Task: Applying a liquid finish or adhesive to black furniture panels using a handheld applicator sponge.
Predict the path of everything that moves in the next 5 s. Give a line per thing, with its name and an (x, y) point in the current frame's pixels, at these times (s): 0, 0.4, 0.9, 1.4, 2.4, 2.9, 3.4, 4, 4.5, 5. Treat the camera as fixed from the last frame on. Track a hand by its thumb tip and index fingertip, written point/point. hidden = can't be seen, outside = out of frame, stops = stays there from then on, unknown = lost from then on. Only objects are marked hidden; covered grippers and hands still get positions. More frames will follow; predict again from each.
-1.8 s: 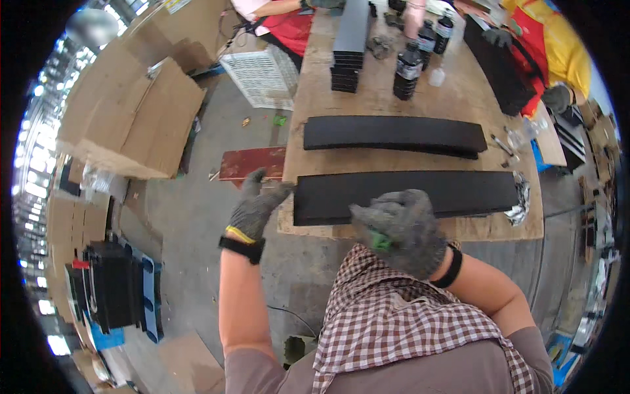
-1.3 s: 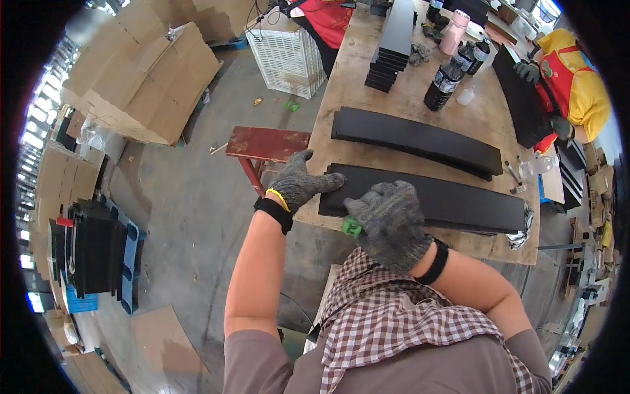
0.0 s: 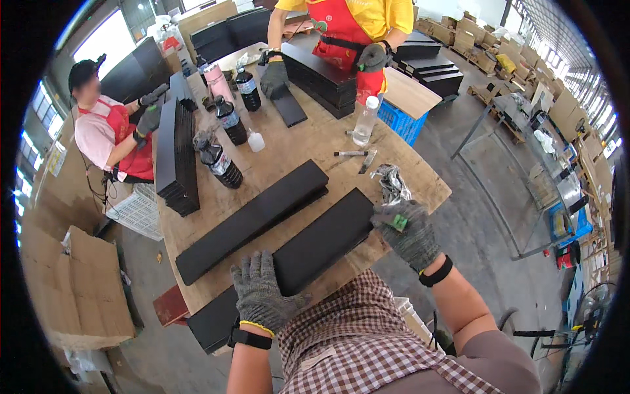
green-handled hand tool: (397, 223) (448, 200) (516, 190) (503, 186) (442, 207) (409, 217) (352, 199) (371, 202) (365, 197) (219, 292)
long black panel: (295, 263) (288, 267) (107, 310) (227, 214) (250, 213) stops
long black panel: hidden hidden (287, 276) (287, 276) (293, 280) (294, 261) (286, 271) stops
left hand: (303, 296)/(265, 253) (288, 307)/(257, 267) (111, 331)/(88, 308) (219, 236)/(207, 201) (182, 336)/(203, 328) (180, 322)/(200, 311) (303, 297)/(266, 269) (360, 269)/(326, 233) (229, 324)/(189, 315) (283, 277)/(253, 257)
right hand: (381, 225)/(380, 215) (430, 201)/(428, 191) (502, 187)/(496, 178) (487, 185)/(477, 176) (387, 227)/(385, 218) (419, 202)/(396, 195) (357, 199)/(340, 192) (374, 197)/(358, 191) (368, 194)/(347, 193) (218, 312)/(209, 298)

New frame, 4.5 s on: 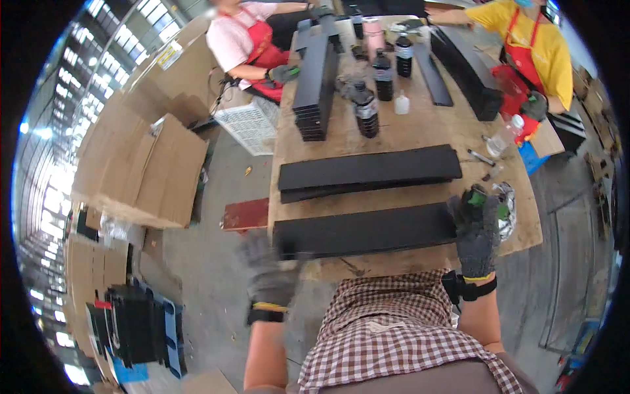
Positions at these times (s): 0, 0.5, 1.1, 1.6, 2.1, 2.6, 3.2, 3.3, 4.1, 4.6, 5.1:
green-handled hand tool: (487, 203) (337, 222) (276, 245) (277, 202) (280, 205) (328, 196) (386, 194) (429, 185) (508, 200) (472, 261) (464, 261)
left hand: (303, 257)/(271, 232) (380, 237)/(363, 207) (383, 250)/(373, 222) (377, 248)/(372, 220) (378, 251)/(373, 235) (367, 254)/(364, 242) (359, 258)/(357, 245) (359, 257)/(357, 246) (355, 256)/(354, 245) (353, 255)/(353, 245) (348, 259)/(348, 246)
right hand: (491, 202)/(474, 191) (322, 240)/(318, 224) (282, 252)/(281, 241) (279, 213)/(279, 202) (279, 223)/(288, 209) (323, 212)/(334, 199) (385, 200)/(394, 195) (427, 192)/(433, 192) (495, 202)/(496, 193) (460, 251)/(466, 242) (446, 250)/(450, 241)

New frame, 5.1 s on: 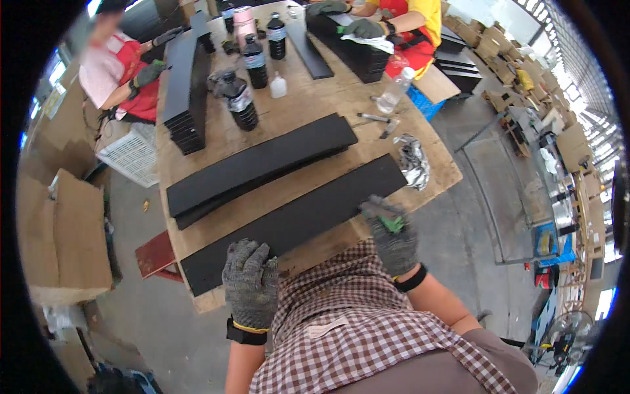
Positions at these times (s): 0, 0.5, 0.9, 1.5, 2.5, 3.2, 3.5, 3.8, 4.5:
green-handled hand tool: (391, 224) (239, 302) (221, 303) (313, 264) (433, 182) (433, 166) (386, 175) (400, 156) (395, 160)
left hand: (268, 264)/(262, 251) (201, 259)/(173, 235) (203, 261)/(173, 235) (198, 263)/(174, 236) (231, 272)/(193, 225) (283, 234)/(266, 217) (315, 253)/(278, 203) (310, 259)/(273, 209) (245, 270)/(195, 255)
right hand: (368, 219)/(369, 209) (237, 297)/(219, 284) (226, 297)/(211, 286) (301, 262)/(291, 249) (419, 180)/(419, 174) (426, 160)/(416, 150) (367, 169)/(362, 153) (383, 155)/(380, 149) (396, 157)/(381, 153)

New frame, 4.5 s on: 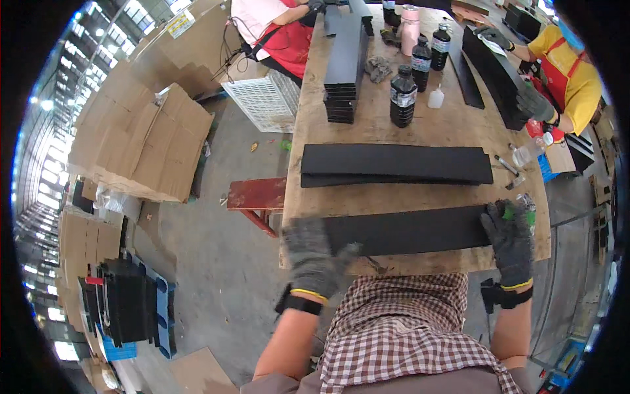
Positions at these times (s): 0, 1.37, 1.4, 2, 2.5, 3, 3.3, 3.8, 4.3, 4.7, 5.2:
green-handled hand tool: (518, 214) (299, 188) (300, 185) (342, 191) (368, 188) (500, 178) (485, 179) (531, 210) (533, 245) (506, 262) (443, 272)
left hand: (353, 248)/(313, 215) (412, 254)/(409, 225) (409, 250)/(408, 221) (416, 263)/(419, 227) (417, 273)/(416, 232) (413, 254)/(411, 231) (402, 251)/(404, 233) stops
right hand: (520, 212)/(510, 202) (297, 209)/(303, 193) (298, 203)/(305, 188) (339, 211)/(351, 196) (366, 205)/(377, 194) (491, 189)/(499, 186) (482, 189)/(487, 189) (519, 217)/(519, 210) (520, 240)/(521, 235) (491, 249)/(497, 239) (440, 264)/(445, 249)

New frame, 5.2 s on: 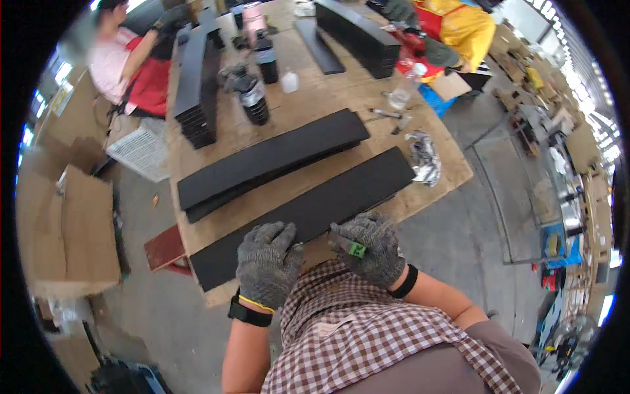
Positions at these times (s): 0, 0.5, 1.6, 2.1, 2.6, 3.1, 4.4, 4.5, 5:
green-handled hand tool: (353, 248) (239, 301) (405, 212) (444, 186) (477, 191) (469, 190) (307, 167) (227, 202) (205, 284)
long black panel: (306, 214) (306, 214) (306, 214) (309, 212) (265, 172) (275, 155) (269, 153) stops
left hand: (297, 250)/(290, 230) (215, 254)/(186, 226) (207, 262)/(181, 221) (306, 251)/(289, 188) (262, 213)/(243, 167) (269, 177)/(253, 138) (298, 272)/(262, 239) (310, 250)/(281, 215) (306, 216)/(296, 204)
right hand: (347, 242)/(343, 225) (235, 291)/(217, 282) (388, 207)/(384, 196) (429, 184)/(434, 179) (459, 185)/(460, 176) (454, 182)/(449, 174) (293, 192)/(284, 179) (225, 232)/(219, 212) (211, 285)/(205, 280)

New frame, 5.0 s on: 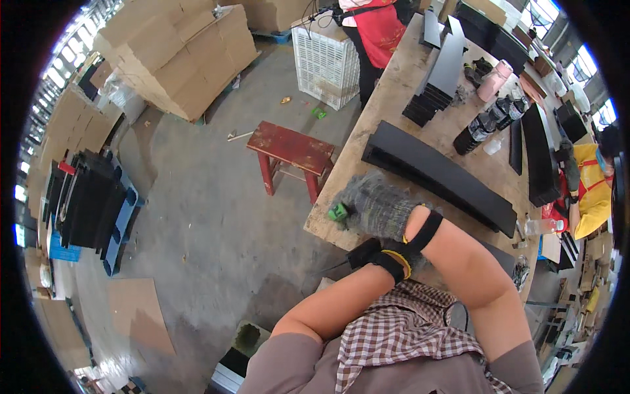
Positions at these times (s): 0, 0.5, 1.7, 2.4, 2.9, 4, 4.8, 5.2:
green-handled hand tool: (338, 213) (341, 218) (342, 206) (323, 201) (329, 195) (377, 164) (463, 208) (509, 237)
left hand: (423, 238)/(422, 222) (432, 235)/(430, 217) (428, 239)/(425, 223) (429, 237)/(428, 224) (430, 236)/(428, 228) (432, 247)/(438, 220) (421, 258)/(421, 249) (413, 256)/(415, 245)
right hand: (344, 219)/(341, 210) (345, 218)/(341, 213) (342, 216)/(348, 206) (332, 218)/(337, 203) (334, 208)/(339, 196) (366, 184)/(374, 171) (460, 215)/(461, 213) (506, 241)/(508, 243)

